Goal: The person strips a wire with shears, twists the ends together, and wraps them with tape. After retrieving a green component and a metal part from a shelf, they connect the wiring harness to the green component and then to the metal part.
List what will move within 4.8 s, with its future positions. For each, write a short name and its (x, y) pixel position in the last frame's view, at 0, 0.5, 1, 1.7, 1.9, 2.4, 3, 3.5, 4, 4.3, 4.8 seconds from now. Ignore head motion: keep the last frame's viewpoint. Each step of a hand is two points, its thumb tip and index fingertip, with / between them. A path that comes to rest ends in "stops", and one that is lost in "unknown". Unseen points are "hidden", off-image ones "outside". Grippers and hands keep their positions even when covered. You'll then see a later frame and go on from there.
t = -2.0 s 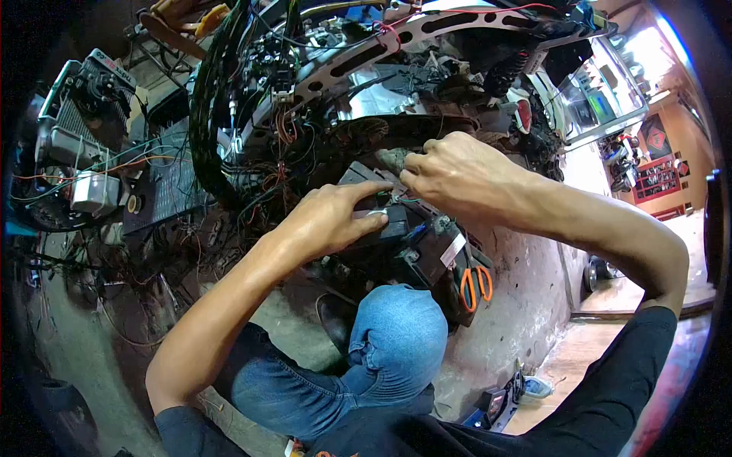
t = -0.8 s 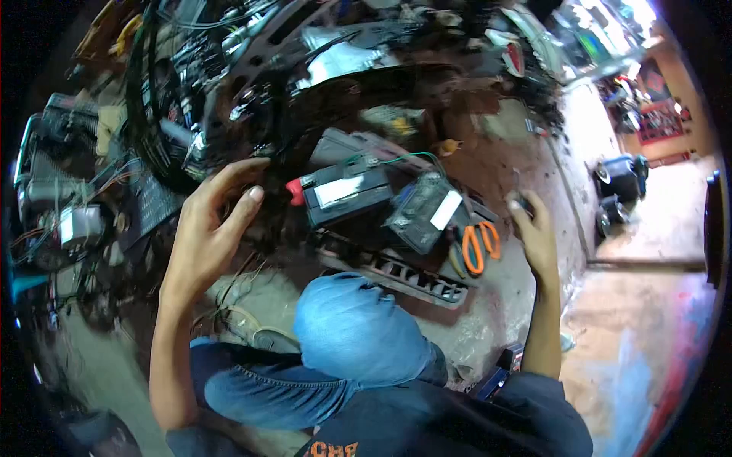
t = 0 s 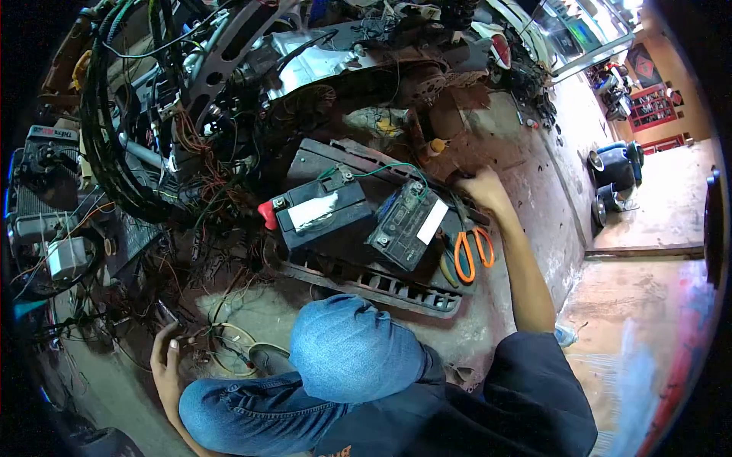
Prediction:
orange-handled shears: (469, 240) (469, 240) (469, 240) (469, 240) (469, 240) (469, 240) (469, 240) (469, 240) (499, 241) (520, 222) (564, 202)
blue-handled screwdriver: (497, 180) (505, 167) (524, 198) (427, 255) hidden hidden hidden hidden hidden hidden hidden
short pale green wire: hidden (481, 175) (509, 177) (310, 297) (323, 291) hidden hidden hidden hidden hidden hidden
long green wire: hidden hidden hidden hidden hidden hidden hidden (167, 356) (121, 377) (101, 400) (101, 404)
left hand: (172, 338)/(175, 325) (164, 336)/(166, 319) (250, 389)/(239, 338) (236, 291)/(270, 291) (236, 305)/(265, 298) (222, 352)/(222, 354) (238, 358)/(230, 356) (147, 365)/(151, 360) (105, 391)/(106, 380) (92, 402)/(91, 393) (111, 413)/(92, 395)
right hand: (457, 181)/(469, 182) (488, 165)/(485, 167) (507, 200)/(498, 188) (364, 292)/(360, 276) (388, 273)/(384, 262) (474, 224)/(479, 212) (479, 237)/(488, 214) (477, 261)/(476, 236) (501, 239)/(491, 222) (525, 221)/(521, 195) (548, 181)/(536, 167)

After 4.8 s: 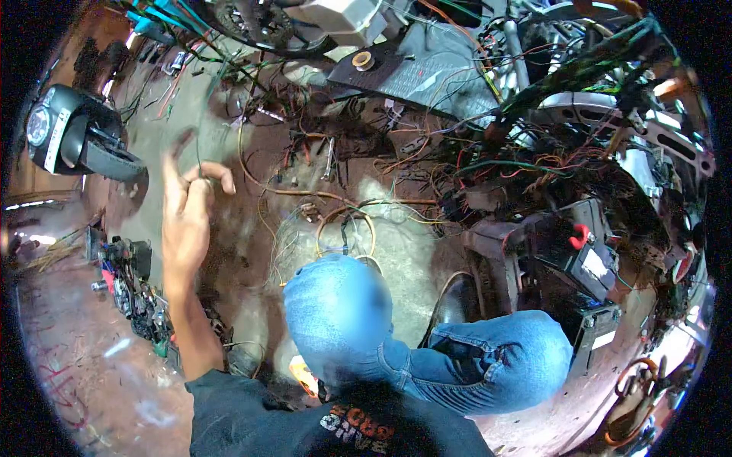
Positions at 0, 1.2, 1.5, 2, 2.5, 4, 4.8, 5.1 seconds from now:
orange-handled shears: (629, 406) (445, 357) (451, 359) (444, 350) (450, 318) (441, 316) (555, 330) (609, 306)
long green wire: (198, 154) (535, 246) (545, 271) (527, 279) (528, 279) (469, 207) (545, 262) (573, 250)
left hand: (202, 176)/(197, 135) (447, 327)/(433, 200) (456, 335)/(430, 198) (414, 319)/(398, 174) (492, 292)/(485, 275) (324, 233)/(338, 218) (540, 284)/(524, 275) (575, 262)/(564, 256)
right hand: (639, 385)/(642, 370) (427, 375)/(465, 314) (425, 389)/(466, 322) (427, 367)/(468, 317) (443, 339)/(471, 290) (438, 325)/(472, 284) (548, 344)/(563, 290) (597, 316)/(626, 260)

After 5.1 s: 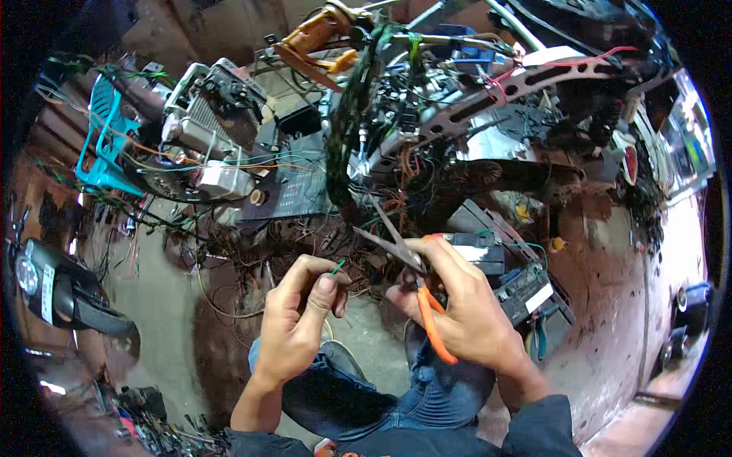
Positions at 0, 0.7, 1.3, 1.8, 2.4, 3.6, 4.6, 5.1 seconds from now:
orange-handled shears: (421, 283) (386, 313) (378, 309) (390, 313) (407, 292) (397, 314) (395, 293) (441, 278)
long green wire: (337, 270) (351, 352) (348, 357) (309, 284) (332, 366) (350, 265) (334, 294) (381, 290)
left hand: (333, 276)/(343, 275) (338, 289)/(344, 284) (318, 281)/(336, 282) (334, 266)/(331, 288) (312, 256)/(327, 279) (377, 293)/(349, 289) (252, 252)/(255, 248) (387, 303)/(356, 307)
right hand: (394, 296)/(407, 247) (373, 324)/(371, 276) (361, 319)/(366, 285) (362, 315)/(373, 287) (375, 297)/(391, 265) (384, 322)/(382, 278) (362, 322)/(364, 305) (406, 281)/(404, 267)

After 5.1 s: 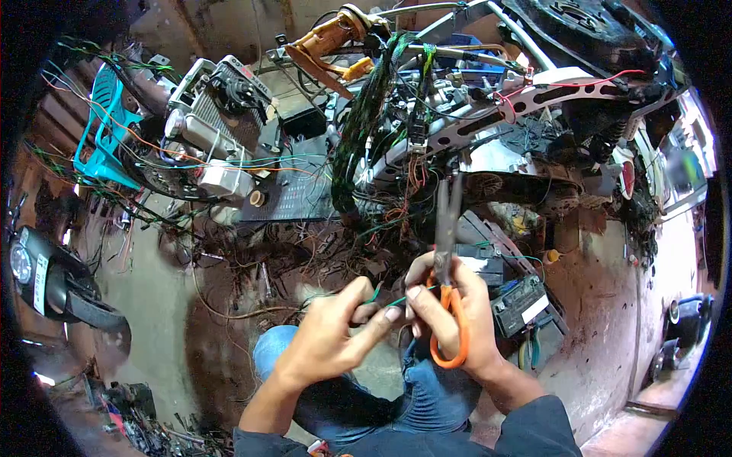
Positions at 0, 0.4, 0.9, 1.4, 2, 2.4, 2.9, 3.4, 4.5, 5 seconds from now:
orange-handled shears: (446, 289) (437, 300) (438, 298) (401, 306) (395, 320) (394, 319) (360, 311) (439, 279) (552, 339) (542, 351)
long green wire: (387, 299) (389, 303) (376, 306) (336, 279) (341, 289) (361, 278) (337, 249) (352, 340) (498, 336) (491, 313)
left hand: (392, 312)/(360, 316) (381, 304)/(372, 292) (380, 304)/(363, 296) (336, 278)/(345, 266) (353, 295)/(352, 289) (346, 287)/(350, 288) (302, 256)/(308, 304) (313, 265)/(319, 314) (502, 296)/(479, 321) (490, 319)/(481, 324)
right hand: (412, 291)/(410, 277) (402, 300)/(406, 285) (407, 297)/(409, 283) (367, 340)/(388, 276) (371, 338)/(379, 288) (378, 332)/(383, 288) (343, 311)/(356, 280) (405, 260)/(404, 264) (549, 346)/(559, 333) (549, 320)/(551, 310)

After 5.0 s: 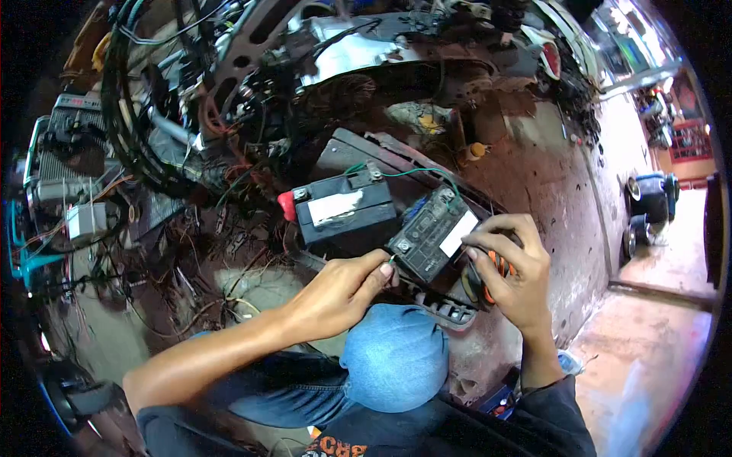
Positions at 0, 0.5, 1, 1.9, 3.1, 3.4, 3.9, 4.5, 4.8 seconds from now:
blue-handled screwdriver: (483, 235) (487, 237) (490, 263) (456, 248) (436, 250) (439, 245) (444, 244) (432, 236) (408, 226)
left hand: (390, 270)/(383, 276) (389, 264)/(385, 272) (389, 265)/(387, 270) (389, 264)/(391, 268) (393, 263)/(394, 267) (389, 260)/(388, 267) stops
right hand: (481, 251)/(479, 236) (481, 247)/(482, 228) (477, 281)/(479, 259) (439, 271)/(442, 250) (439, 278)/(400, 251) (442, 273)/(416, 245) (439, 265)/(451, 241) (441, 270)/(433, 250) (418, 262)/(427, 234)

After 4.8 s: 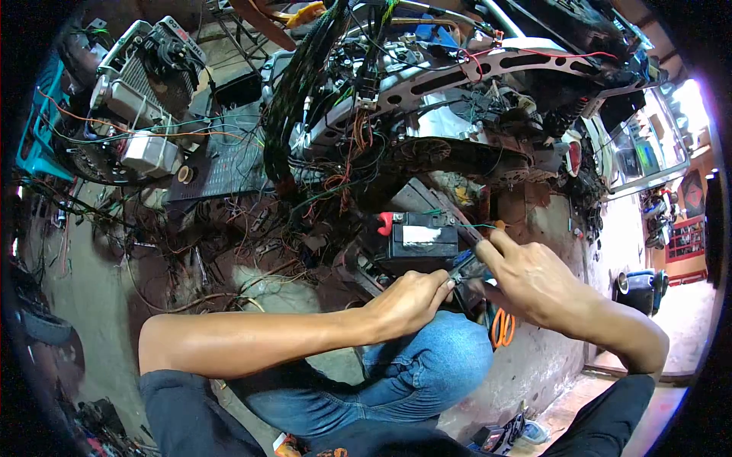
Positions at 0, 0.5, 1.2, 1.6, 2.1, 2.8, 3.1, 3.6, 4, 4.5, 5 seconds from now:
blue-handled screwdriver: (471, 262) (477, 254) (474, 259) hidden hidden (449, 221) (440, 219) (412, 215) hidden hidden hidden
long green wire: hidden hidden hidden (438, 286) (416, 281) (431, 259) (417, 274) (418, 282) (421, 273) stops
left hand: (450, 284)/(442, 289) (451, 283)/(442, 291) (451, 282)/(444, 291) (440, 295)/(423, 294) (377, 292)/(375, 282) (374, 204)/(365, 200) (380, 218)/(374, 219) (391, 232)/(384, 232) (396, 236)/(382, 234) (394, 233)/(379, 227) (393, 233)/(379, 219)
right hand: (486, 282)/(495, 264) (493, 282)/(496, 272) (496, 284)/(493, 275) (482, 273)/(508, 277) (494, 275)/(519, 276) (445, 227)/(452, 217) (439, 226)/(455, 221) (425, 208)/(447, 202) (426, 219)/(437, 212) (425, 209)/(424, 198) (421, 214)/(419, 198)

